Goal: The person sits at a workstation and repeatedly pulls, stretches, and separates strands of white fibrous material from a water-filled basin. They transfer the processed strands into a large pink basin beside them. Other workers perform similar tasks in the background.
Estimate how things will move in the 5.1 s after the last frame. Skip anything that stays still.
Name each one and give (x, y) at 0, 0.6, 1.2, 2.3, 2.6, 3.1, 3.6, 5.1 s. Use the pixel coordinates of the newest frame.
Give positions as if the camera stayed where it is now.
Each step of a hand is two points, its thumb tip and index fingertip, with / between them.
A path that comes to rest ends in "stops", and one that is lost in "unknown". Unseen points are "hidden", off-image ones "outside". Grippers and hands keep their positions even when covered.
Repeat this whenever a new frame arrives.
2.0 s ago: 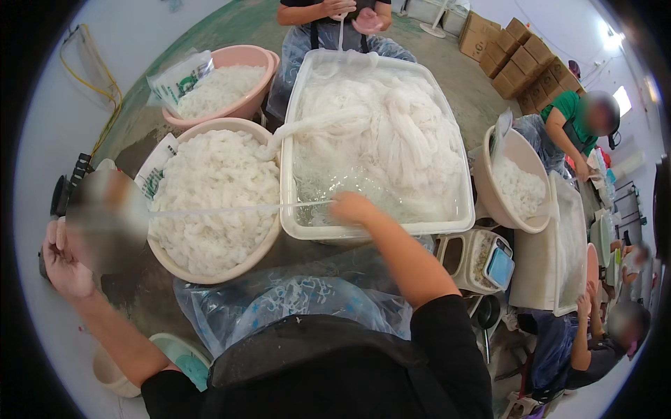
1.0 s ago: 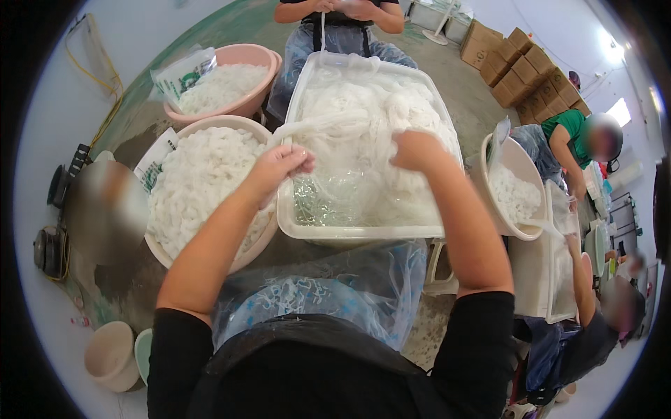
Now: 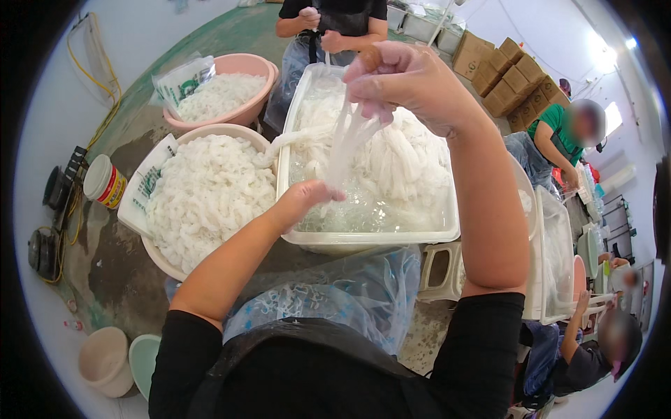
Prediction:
thin white noodle strand: (344, 147) (335, 206) (305, 222) (282, 229) (325, 227) (301, 253) (290, 234) (321, 240)
left hand: (328, 188)/(339, 194) (309, 187)/(313, 186) (300, 212)/(309, 211) (262, 207)/(274, 209) (246, 227)/(245, 217) (289, 236)/(286, 264) (282, 227)/(297, 223) (267, 250)/(276, 237)
right hand: (355, 88)/(353, 80) (376, 205)/(377, 198) (319, 247)/(320, 243) (300, 270)/(295, 265) (318, 242)/(318, 246) (309, 263)/(310, 261) (302, 257)/(305, 244) (303, 280)/(303, 275)

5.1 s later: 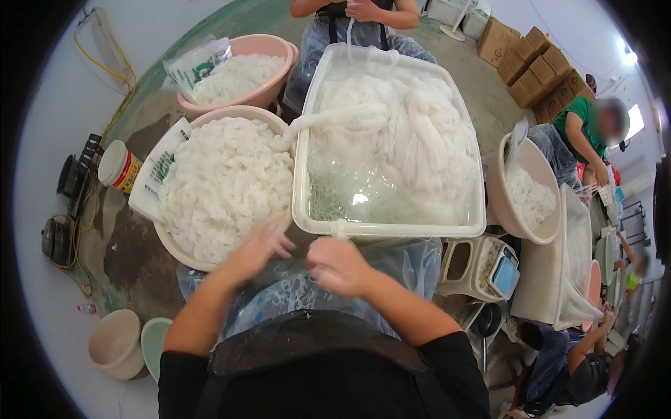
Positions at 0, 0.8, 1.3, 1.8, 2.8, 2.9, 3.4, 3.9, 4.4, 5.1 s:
thin white noodle strand: (338, 230) (207, 185) (369, 121) (332, 204) (308, 222) (312, 234) (327, 228) (286, 218) hidden hidden
left hand: (281, 239)/(291, 225) (73, 175)/(74, 202) (314, 142)/(324, 155) (318, 192)/(323, 199) (312, 229)/(322, 218) (307, 237)/(316, 230) (311, 224)/(315, 222) (271, 194)/(281, 193) (242, 209)/(242, 187) (357, 80)/(363, 118)
right hand: (317, 273)/(317, 267) (348, 205)/(348, 193) (437, 69)/(381, 79) (383, 181)/(383, 178) (326, 245)/(314, 239) (330, 243)/(321, 240) (361, 238)/(357, 245) (319, 257)/(314, 256) (365, 164)/(367, 169) (383, 234)/(387, 225)

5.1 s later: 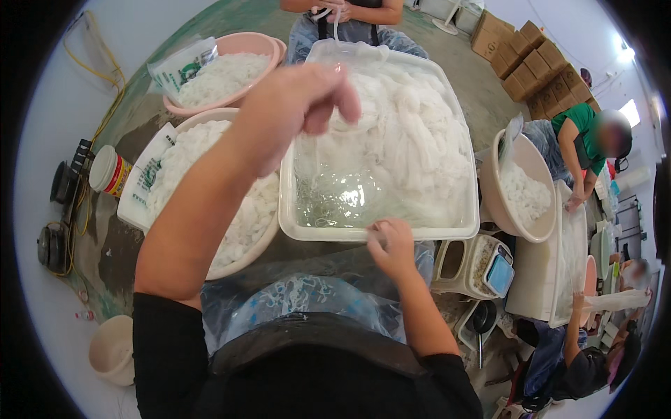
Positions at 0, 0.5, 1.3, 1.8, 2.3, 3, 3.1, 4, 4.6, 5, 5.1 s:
thick white noodle bundle: hidden hidden (411, 132) (404, 123) (383, 170) (374, 178) (374, 179) (338, 89) (321, 88) (307, 80) (288, 77)
left hand: (337, 84)/(344, 125) (283, 214)/(279, 197) (297, 161)/(297, 133) (302, 166)/(309, 137) (371, 197)/(376, 147) (332, 152)/(344, 144) (332, 142)/(343, 135) unknown
right hand: (373, 239)/(376, 230) (366, 236)/(370, 228) (390, 157)/(398, 141) (402, 125)/(409, 112) (391, 188)/(399, 161) (390, 175)/(382, 154) (390, 173)/(382, 153) (368, 219)/(353, 197) (346, 227)/(344, 206) (341, 225)/(342, 213) (339, 223)/(340, 212)

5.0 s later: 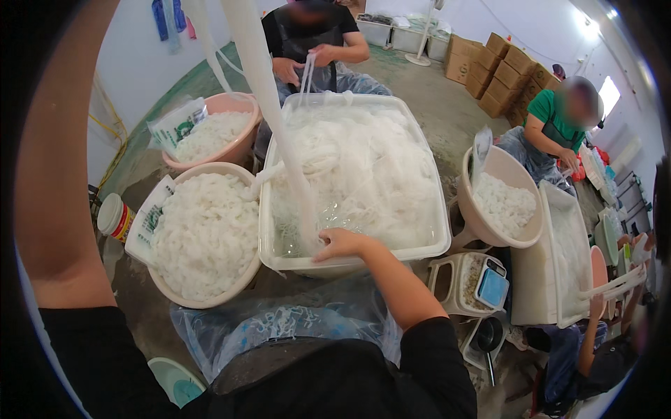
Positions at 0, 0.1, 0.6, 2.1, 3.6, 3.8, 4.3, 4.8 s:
thick white noodle bundle: (278, 131) (262, 130) (270, 134) (309, 177) (353, 151) (316, 227) (294, 182) (314, 128)
right hand: (319, 257)/(321, 247) (318, 255)/(320, 246) (322, 241)/(321, 231) (318, 240)/(318, 230) (351, 143)/(362, 134) (318, 231)/(326, 229) (350, 249)/(352, 225) (328, 159)/(358, 133)

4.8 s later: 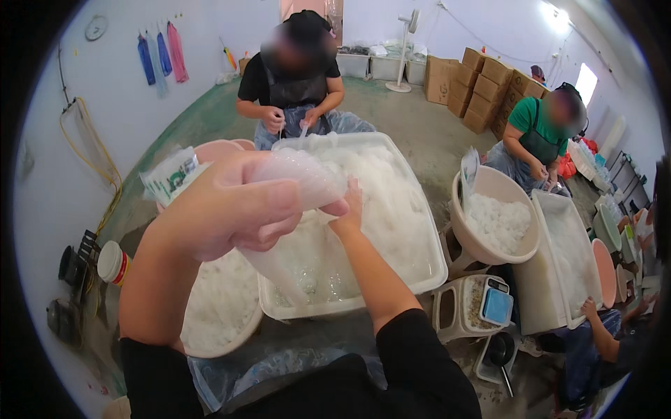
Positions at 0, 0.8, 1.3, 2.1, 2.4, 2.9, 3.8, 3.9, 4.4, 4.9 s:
thick white noodle bundle: (299, 183) (328, 205) (303, 236) (256, 99) (276, 149) (323, 261) (323, 268) (298, 206) (331, 205) (262, 180)
left hand: (297, 176)/(322, 193) (288, 214)/(308, 221) (316, 192)/(323, 201) (270, 119)/(279, 128) (260, 156)/(267, 160) (330, 252)/(330, 226) (326, 250)/(332, 222) (298, 182)/(319, 159) (289, 249)/(278, 225) (225, 120)/(259, 109)
right hand: (318, 205)/(343, 176) (339, 197)/(342, 187) (304, 298)/(296, 287) (292, 203)/(296, 198) (343, 137)/(341, 139) (324, 287)/(329, 282) (323, 300)/(316, 287) (329, 295)/(324, 281) (343, 221)/(347, 206) (332, 279)/(337, 274)

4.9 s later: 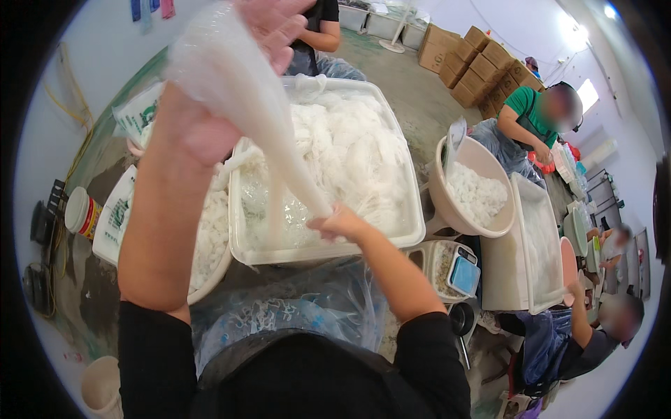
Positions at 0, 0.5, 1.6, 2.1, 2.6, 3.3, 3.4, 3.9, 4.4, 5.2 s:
thick white noodle bundle: (252, 105) (308, 202) (299, 199) (243, 181) (301, 212) (332, 152) (328, 178) (309, 226) (302, 219) (302, 271)
left hand: (232, 22)/(276, 16) (302, 216)/(290, 178) (313, 177)/(320, 169) (202, 81)/(230, 68) (307, 188)/(315, 157) (264, 187)/(254, 167) (295, 208)/(283, 174) (288, 227)/(286, 224) (288, 209)/(283, 207) (306, 320)/(295, 304)
right hand: (309, 225)/(313, 220) (310, 216)/(322, 208) (306, 245)/(295, 229) (331, 159)/(328, 154) (305, 258)/(295, 238) (350, 170)/(347, 156) (336, 190)/(334, 177) (341, 235)/(346, 223) (323, 248)/(323, 248) (309, 260)/(292, 265)

